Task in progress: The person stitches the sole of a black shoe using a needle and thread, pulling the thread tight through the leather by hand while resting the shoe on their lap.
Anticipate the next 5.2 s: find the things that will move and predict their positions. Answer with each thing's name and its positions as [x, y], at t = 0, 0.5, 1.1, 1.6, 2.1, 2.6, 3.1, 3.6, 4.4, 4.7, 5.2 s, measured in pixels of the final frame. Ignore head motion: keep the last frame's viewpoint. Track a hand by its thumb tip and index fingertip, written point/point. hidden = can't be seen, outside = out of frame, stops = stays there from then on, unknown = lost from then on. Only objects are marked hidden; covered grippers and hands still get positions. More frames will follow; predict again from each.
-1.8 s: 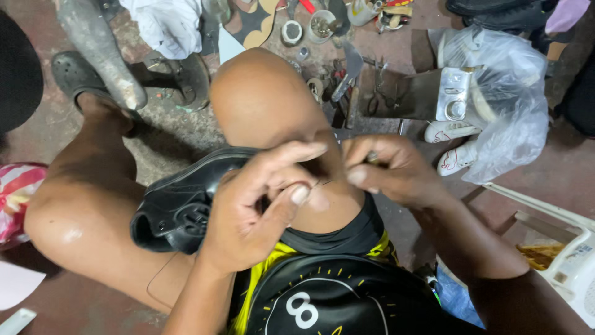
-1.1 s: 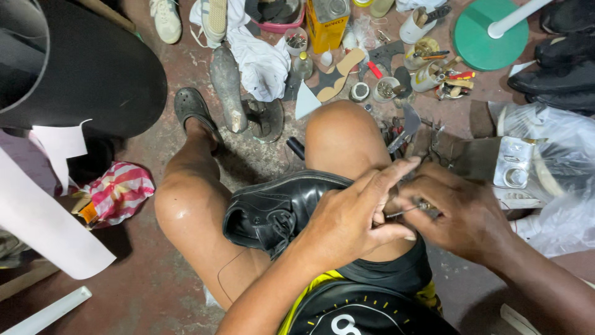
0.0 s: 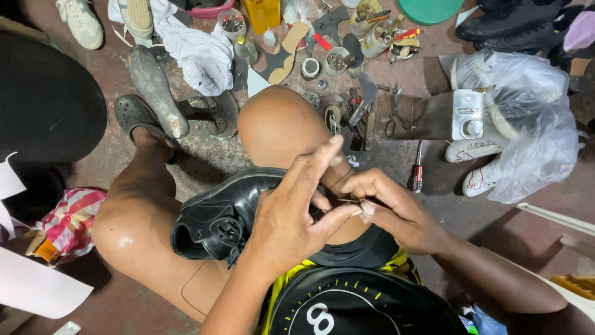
black leather lace-up shoe: [232, 211] [254, 207] [263, 197] [260, 206] [258, 201] [250, 205] [237, 210] stops
brass-handled stitching awl: [363, 201] [356, 195] [355, 170] [361, 185] [351, 175] [347, 195] [332, 202] [314, 200] [343, 197] [333, 225] [335, 199]
black stitching thread: [184, 288] [150, 290] [113, 293] [162, 268] [153, 275] [135, 276] [136, 275] [146, 266] [141, 269] [146, 269] [175, 252]
left hand: [356, 217]/[333, 142] [230, 279]/[205, 270] [57, 325]/[81, 323] [115, 293]/[102, 310] [61, 306]/[35, 315] [211, 246]/[207, 247] [209, 242]/[203, 247] [213, 247]/[208, 227] [215, 244]/[218, 236] [217, 241]/[219, 232] [151, 251]/[109, 254]
right hand: [360, 209]/[346, 189] [322, 217]/[325, 177] [330, 194]/[333, 158] [329, 201]/[335, 170] [325, 194]/[334, 159] [316, 214]/[324, 169] [312, 250]/[307, 164] [285, 231]/[288, 174] [318, 222]/[319, 194] [306, 228]/[320, 229] [313, 202]/[323, 209]

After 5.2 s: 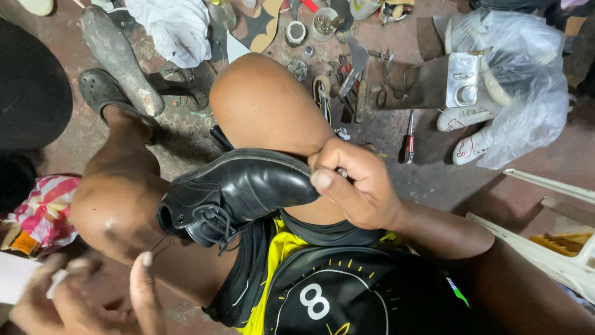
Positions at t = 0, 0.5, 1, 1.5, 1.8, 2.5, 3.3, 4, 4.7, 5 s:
black leather lace-up shoe: [237, 191] [291, 193] [284, 196] [248, 185] [238, 182] [229, 180] [239, 187] [222, 191] [225, 187] [224, 185]
brass-handled stitching awl: [341, 173] [390, 114] [366, 137] [343, 159] [329, 172] [328, 172] [331, 166] hidden hidden hidden
black stitching thread: [160, 246] [160, 246] [160, 246] [160, 246] [160, 246] [160, 246] hidden hidden [134, 257] [134, 250]
left hand: [145, 239]/[99, 244] [322, 204]/[295, 155] [329, 208]/[297, 165] [324, 198]/[295, 156] [328, 193]/[303, 143] [325, 193]/[303, 141] [214, 227]/[187, 218] [192, 233]/[199, 217] [223, 240]/[227, 184] [225, 235]/[227, 176]
right hand: [317, 178]/[329, 185] [397, 118]/[378, 120] [353, 204]/[328, 190] [360, 201]/[329, 180] [367, 202]/[334, 169] [358, 173]/[333, 170] [347, 176]/[332, 169] [335, 158]/[326, 153] [334, 161]/[319, 156] [335, 163]/[324, 157]

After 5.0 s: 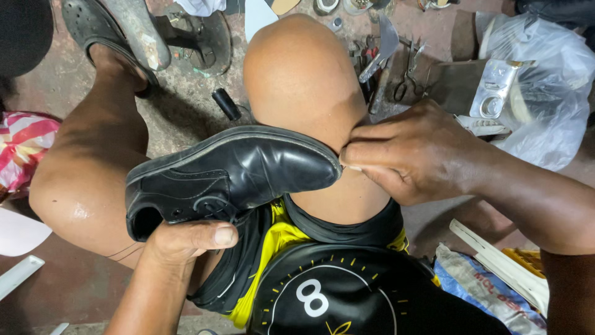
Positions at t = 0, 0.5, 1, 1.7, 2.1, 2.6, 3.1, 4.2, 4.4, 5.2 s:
black leather lace-up shoe: [232, 177] [226, 177] [226, 179] [234, 182] [235, 177] [239, 171] [236, 177] [237, 189] [232, 180] [253, 180]
black stitching thread: [124, 252] [119, 254] [122, 262] [143, 262] [142, 256] [144, 249] [131, 272] [90, 308] [80, 317] [132, 285]
left hand: [228, 236]/[235, 165] [236, 229]/[242, 164] [206, 199]/[213, 157] [223, 213]/[219, 167] [228, 214]/[225, 173] [237, 219]/[236, 181] [250, 208]/[250, 166] [140, 228]/[201, 199] [120, 289]/[193, 207] [151, 281]/[124, 278]
right hand: [361, 170]/[349, 162] [345, 167]/[342, 155] [347, 174]/[337, 161] [351, 174]/[350, 165] [353, 171]/[354, 162] [354, 170]/[355, 161] [353, 173]/[353, 164] [303, 275]/[301, 221] [223, 257]/[232, 216] [272, 215]/[269, 199]

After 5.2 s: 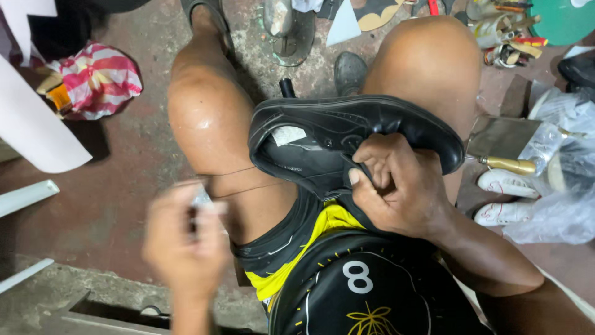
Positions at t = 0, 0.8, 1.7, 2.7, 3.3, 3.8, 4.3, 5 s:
black leather lace-up shoe: [351, 138] [333, 140] [315, 153] [302, 157] [302, 152] [302, 152] [292, 152] [340, 147]
brass-handled stitching awl: [507, 165] [507, 165] [478, 197] [433, 169] [451, 168] [465, 168] [450, 168] [467, 190]
black stitching thread: [237, 183] [212, 184] [191, 171] [187, 178] [188, 170] [190, 172] [215, 167] [446, 167]
left hand: [214, 205]/[197, 191] [291, 178]/[289, 180] [292, 189]/[306, 170] [292, 189]/[302, 177] [285, 182]/[295, 171] [277, 188]/[280, 187] [273, 188]/[281, 171] [303, 188]/[297, 170]
right hand: [352, 177]/[363, 157] [332, 193]/[334, 173] [472, 203]/[468, 185] [458, 208]/[446, 187] [455, 187]/[454, 156] [433, 186]/[477, 169] [433, 183]/[471, 171] [469, 197]/[507, 191]

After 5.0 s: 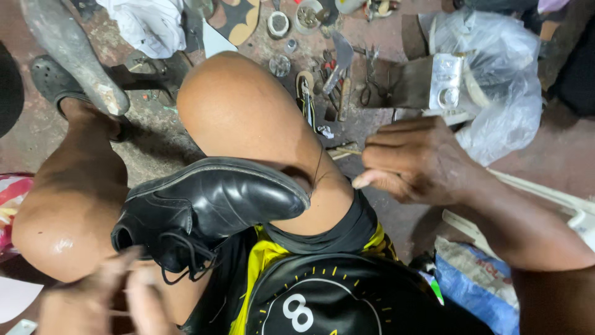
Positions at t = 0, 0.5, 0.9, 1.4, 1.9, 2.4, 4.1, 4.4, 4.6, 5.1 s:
black leather lace-up shoe: [212, 205] [204, 203] [192, 205] [182, 211] [184, 208] [200, 209] [203, 209] [206, 207] [203, 212] [218, 215]
brass-handled stitching awl: [339, 190] [355, 200] [374, 181] [400, 156] [369, 192] [382, 173] hidden hidden hidden [375, 189]
black stitching thread: [321, 169] [133, 276] [127, 282] [122, 291] [118, 288] [121, 294] [123, 282] [126, 279] [127, 288] [125, 293]
left hand: [187, 268]/[172, 255] [331, 194]/[326, 188] [304, 209]/[304, 169] [283, 192]/[297, 156] [286, 191]/[301, 169] [331, 201]/[329, 183] [363, 227]/[340, 138] [367, 215]/[335, 127] [364, 211]/[325, 122] [154, 292]/[108, 287]
right hand: [353, 189]/[384, 166] [351, 217]/[366, 182] [314, 215]/[327, 200] [360, 170]/[356, 150] [334, 217]/[334, 212] [372, 190]/[366, 198] [485, 45]/[478, 45] [414, 119]/[397, 107] [368, 184]/[355, 155] [361, 218]/[351, 159]

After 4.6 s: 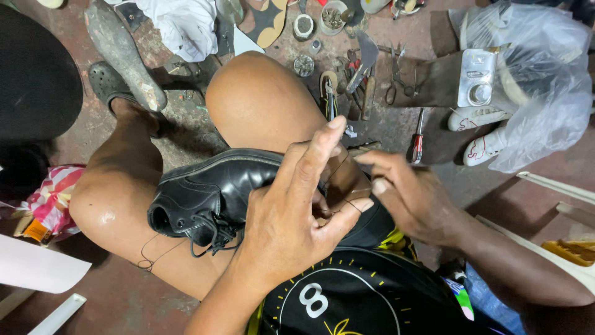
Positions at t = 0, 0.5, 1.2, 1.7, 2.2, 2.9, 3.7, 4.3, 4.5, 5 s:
black leather lace-up shoe: [221, 194] [235, 199] [236, 187] [227, 192] [232, 191] [243, 186] [231, 191] [228, 191] [228, 193] [224, 196]
brass-handled stitching awl: hidden [385, 185] [360, 167] [348, 175] [350, 164] [351, 180] [338, 204] [322, 191] [320, 191] [374, 184]
black stitching thread: [151, 254] [138, 263] [138, 261] [141, 246] [137, 251] [126, 249] [127, 239] [127, 249] [122, 256] [123, 262]
left hand: [371, 203]/[336, 113] [174, 262]/[135, 253] [115, 273]/[145, 276] [112, 239]/[92, 267] [76, 276]/[68, 271] [196, 222]/[194, 220] [195, 214]/[193, 210] [204, 234]/[206, 229] [193, 232]/[198, 229] [306, 233]/[270, 188]
right hand: [382, 183]/[371, 153] [370, 213]/[364, 155] [326, 190]/[333, 143] [312, 197]/[316, 157] [320, 192]/[329, 148] [314, 211]/[317, 155] [304, 230]/[298, 173] [288, 208]/[292, 174] [288, 208]/[293, 175] [336, 198]/[344, 198]

